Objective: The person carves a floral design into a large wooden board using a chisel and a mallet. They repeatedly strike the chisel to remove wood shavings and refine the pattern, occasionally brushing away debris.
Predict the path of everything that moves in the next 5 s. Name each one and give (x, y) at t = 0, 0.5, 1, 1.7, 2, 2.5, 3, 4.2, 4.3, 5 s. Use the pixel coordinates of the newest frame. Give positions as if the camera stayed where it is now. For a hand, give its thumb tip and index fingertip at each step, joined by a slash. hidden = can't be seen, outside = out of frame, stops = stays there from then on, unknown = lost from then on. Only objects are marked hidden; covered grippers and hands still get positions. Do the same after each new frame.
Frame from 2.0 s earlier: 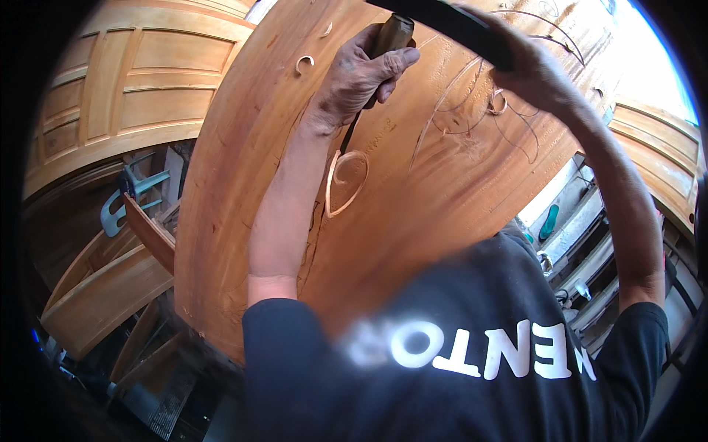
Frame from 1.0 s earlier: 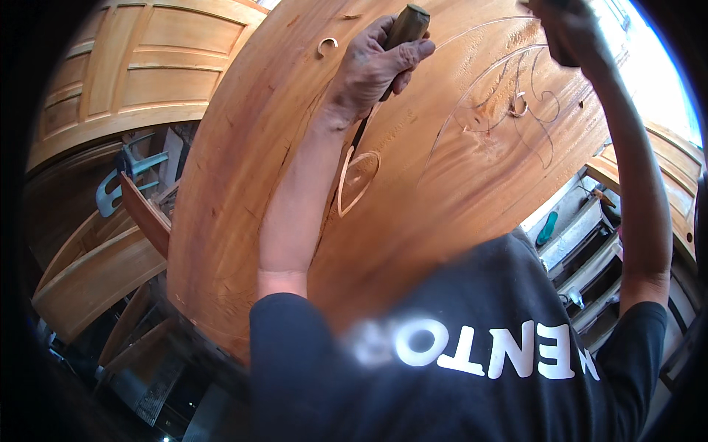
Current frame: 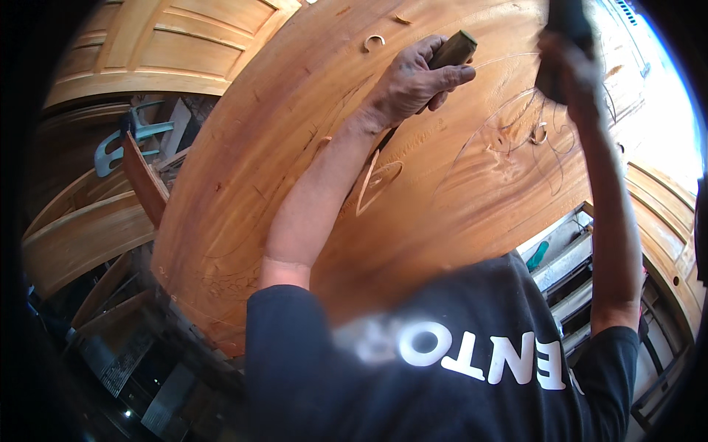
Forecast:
wood-handled chisel: (423, 88) (280, 199) (331, 238) (340, 338) (343, 358) (358, 281) hidden (463, 214) (438, 224) (420, 88)
dark wooden block mallet: (565, 40) (589, 109) (584, 100) (595, 107) (557, 97) (555, 92) (557, 88) (532, 124) (540, 105) (577, 55)
long looped wood shaving: (376, 181) (376, 181) (349, 224) hidden hidden hidden hidden hidden hidden hidden
left hand: (468, 74)/(460, 66) (326, 185)/(291, 155) (341, 243)/(312, 215) (369, 352)/(360, 359) (349, 343)/(332, 350) (374, 275)/(341, 260) (383, 276)/(350, 257) (476, 195)/(453, 181) (476, 196)/(450, 180) (485, 49)/(449, 37)
right hand: (538, 53)/(543, 19) (569, 126)/(578, 116) (573, 120)/(568, 110) (570, 121)/(574, 107) (528, 143)/(573, 105) (526, 133)/(550, 102) (530, 131)/(541, 105) (520, 178)/(532, 129) (530, 167)/(537, 138) (563, 112)/(558, 103)

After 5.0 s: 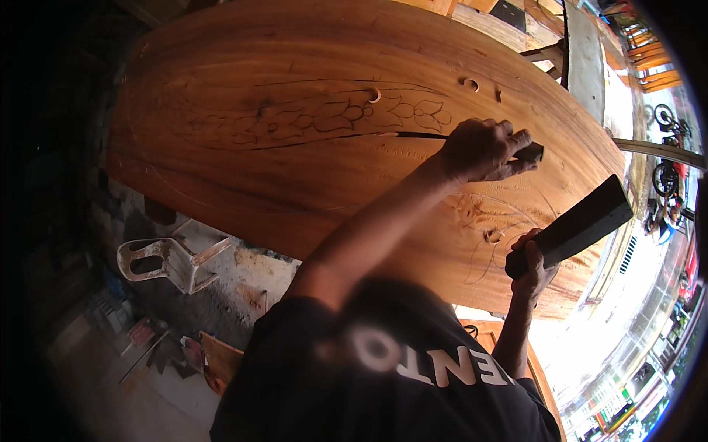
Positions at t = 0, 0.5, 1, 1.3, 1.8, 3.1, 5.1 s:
wood-handled chisel: (470, 141) (451, 135) (447, 134) (446, 133) (441, 133) (430, 139) (414, 128)
dark wooden block mallet: (572, 228) (539, 154) (539, 151) (600, 178) (528, 156) (519, 165) (590, 169)
left hand: (530, 167)/(520, 140) (510, 154)/(491, 126) (495, 143)/(484, 125) (492, 143)/(482, 126) (489, 149)/(480, 129) (477, 146)/(467, 128) (462, 137)/(447, 121)
right hand: (529, 245)/(529, 239) (516, 200)/(528, 181) (523, 193)/(540, 172) (548, 175)/(548, 168) (521, 191)/(533, 174) (517, 193)/(527, 185) (532, 170)/(538, 159)

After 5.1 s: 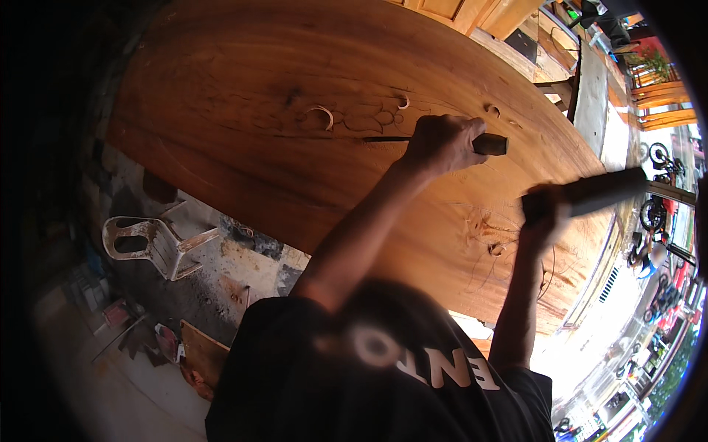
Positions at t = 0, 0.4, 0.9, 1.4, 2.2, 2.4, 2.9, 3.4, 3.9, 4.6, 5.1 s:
wood-handled chisel: (438, 140) (433, 140) (423, 142) (422, 140) (409, 140) (406, 145) (404, 142) (405, 143) (399, 137) (398, 144) (371, 271)
dark wooden block mallet: (586, 194) (594, 202) (504, 164) (511, 165) (497, 162) (584, 189) (590, 201) (557, 194) (483, 169) (568, 209) (531, 241)
left hand: (480, 155)/(469, 138) (475, 154)/(465, 137) (468, 155)/(461, 137) (465, 152)/(457, 134) (457, 153)/(449, 136) (454, 160)/(447, 142) (449, 156)/(442, 139) (450, 159)/(442, 136) (446, 152)/(439, 136) (438, 159)/(436, 139) (407, 279)/(401, 270)
right hand: (536, 191)/(541, 182) (543, 191)/(543, 184) (491, 201)/(508, 186) (496, 197)/(508, 184) (483, 202)/(498, 188) (541, 206)/(541, 198) (536, 196)/(534, 188) (512, 195)/(520, 180) (466, 202)/(481, 189) (519, 199)/(516, 196) (489, 240)/(496, 241)

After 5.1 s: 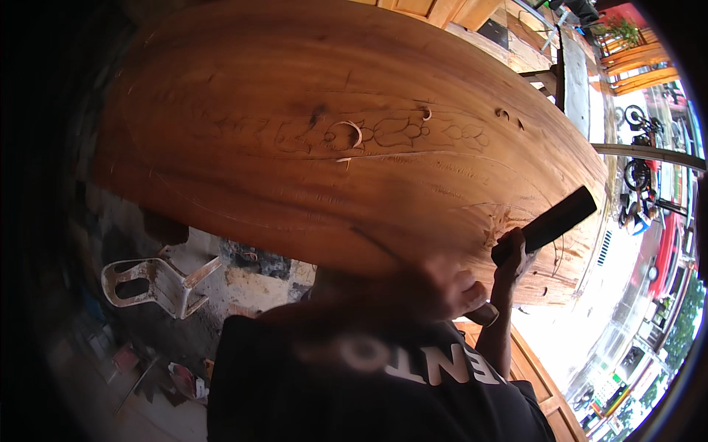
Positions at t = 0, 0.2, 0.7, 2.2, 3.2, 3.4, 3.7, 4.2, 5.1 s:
wood-handled chisel: (429, 278) (344, 209) (295, 184) hidden (250, 181) hidden hidden hidden (265, 171)
dark wooden block mallet: (547, 225) (543, 232) (552, 241) (537, 253) (541, 266) (538, 259) (532, 255) (536, 251) (528, 251)
left hand: (463, 280)/(458, 272) (398, 199)/(394, 186) (329, 162)/(321, 158) (246, 163)/(227, 148) (264, 181)/(255, 160) (254, 176)/(241, 156) (268, 176)/(263, 161) (268, 163)/(264, 150) (276, 166)/(263, 149)
right hand: (510, 231)/(515, 230) (520, 235)/(516, 235) (522, 241)/(515, 245) (521, 247)/(520, 245) (527, 262)/(523, 253) (522, 251)/(513, 254) (518, 246)/(514, 246) (519, 239)/(521, 240) (528, 246)/(526, 236)

